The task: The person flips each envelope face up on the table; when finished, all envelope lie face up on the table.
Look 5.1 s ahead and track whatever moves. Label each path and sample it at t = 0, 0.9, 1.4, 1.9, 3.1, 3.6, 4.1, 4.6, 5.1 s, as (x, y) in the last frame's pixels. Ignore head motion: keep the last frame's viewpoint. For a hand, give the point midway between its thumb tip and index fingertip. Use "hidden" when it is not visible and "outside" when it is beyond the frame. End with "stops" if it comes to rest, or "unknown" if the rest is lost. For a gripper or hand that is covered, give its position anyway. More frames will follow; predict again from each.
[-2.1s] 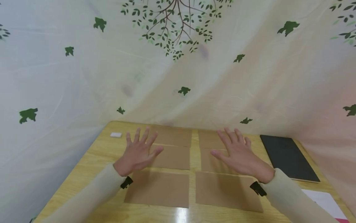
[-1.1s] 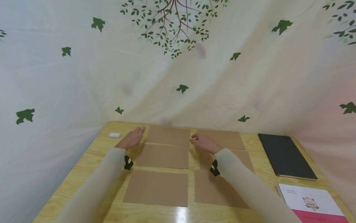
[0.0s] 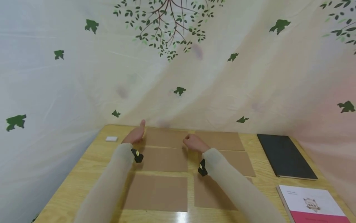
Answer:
brown paper envelope: (165, 138) (164, 135) (165, 133) (165, 128) (164, 123) (167, 122) (172, 122) (179, 122) (182, 123)
left hand: (145, 127) (141, 126) (143, 122) (144, 113) (150, 108) (155, 108) (164, 111) (171, 118) (173, 122)
right hand: (184, 140) (181, 136) (182, 132) (180, 130) (171, 129) (176, 119) (181, 107) (191, 105) (199, 105)

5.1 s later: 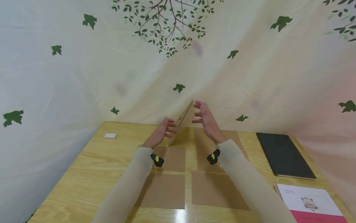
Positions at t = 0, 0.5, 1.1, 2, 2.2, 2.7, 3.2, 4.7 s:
brown paper envelope: (181, 121) (175, 131) (166, 136) (164, 135) stops
left hand: (172, 120) (163, 122) (157, 124) (156, 125) (160, 124) (178, 124) (194, 126) (197, 128)
right hand: (199, 103) (193, 120) (184, 129) (184, 129) (188, 127) (217, 122) (236, 131) (237, 130)

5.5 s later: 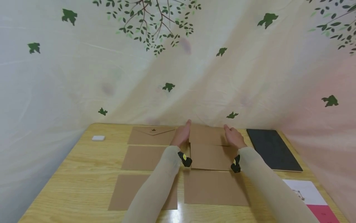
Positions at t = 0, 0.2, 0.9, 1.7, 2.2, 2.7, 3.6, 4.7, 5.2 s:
brown paper envelope: (209, 135) (209, 133) (207, 129) (200, 119) (203, 119) (207, 119) (217, 118) (214, 136) (211, 138)
left hand: (190, 126) (190, 123) (191, 116) (191, 107) (195, 108) (200, 111) (208, 124) (204, 126) (194, 122)
right hand: (228, 127) (228, 127) (224, 127) (209, 125) (213, 117) (219, 104) (234, 106) (239, 133) (235, 133)

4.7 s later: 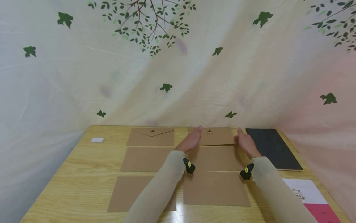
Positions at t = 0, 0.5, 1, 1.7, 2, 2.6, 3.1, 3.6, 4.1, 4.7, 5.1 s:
brown paper envelope: (147, 159) (147, 159) (147, 159) (147, 159) (147, 159) (144, 161) (145, 161) (146, 160) (140, 154) (139, 148) (143, 147)
left hand: (202, 126) (192, 122) (150, 126) (123, 147) (125, 147) (126, 146) (124, 147) (123, 143) (120, 135) (125, 127) (132, 128)
right hand: (238, 133) (234, 133) (215, 133) (174, 149) (168, 156) (167, 158) (168, 161) (169, 161) (165, 156) (158, 157) (159, 148)

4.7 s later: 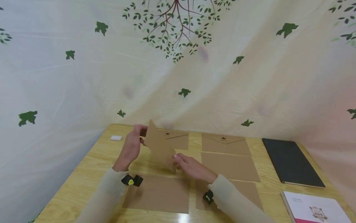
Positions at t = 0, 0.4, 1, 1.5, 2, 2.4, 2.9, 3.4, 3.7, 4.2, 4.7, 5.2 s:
brown paper envelope: (160, 147) (164, 146) (173, 146) (179, 147) (187, 147) (192, 151) (183, 160) (169, 163) (166, 163) (162, 161) stops
left hand: (146, 127) (153, 128) (167, 130) (176, 138) (181, 146) (183, 151) (171, 151) (159, 150) (157, 150) (154, 150) (160, 149) (189, 149)
right hand: (174, 158) (176, 149) (180, 135) (188, 129) (201, 127) (211, 132) (206, 152) (189, 161) (187, 161) (182, 159) (189, 154) (225, 152)

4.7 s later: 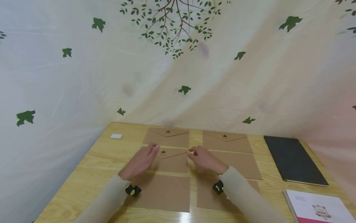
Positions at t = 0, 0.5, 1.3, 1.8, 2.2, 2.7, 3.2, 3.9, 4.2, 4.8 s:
left hand: (160, 147) (189, 147) (204, 148) (208, 149) (208, 149) (206, 148) (207, 152) (208, 153) (207, 153) (206, 148)
right hand: (189, 153) (226, 150) (248, 158) (248, 159) stops

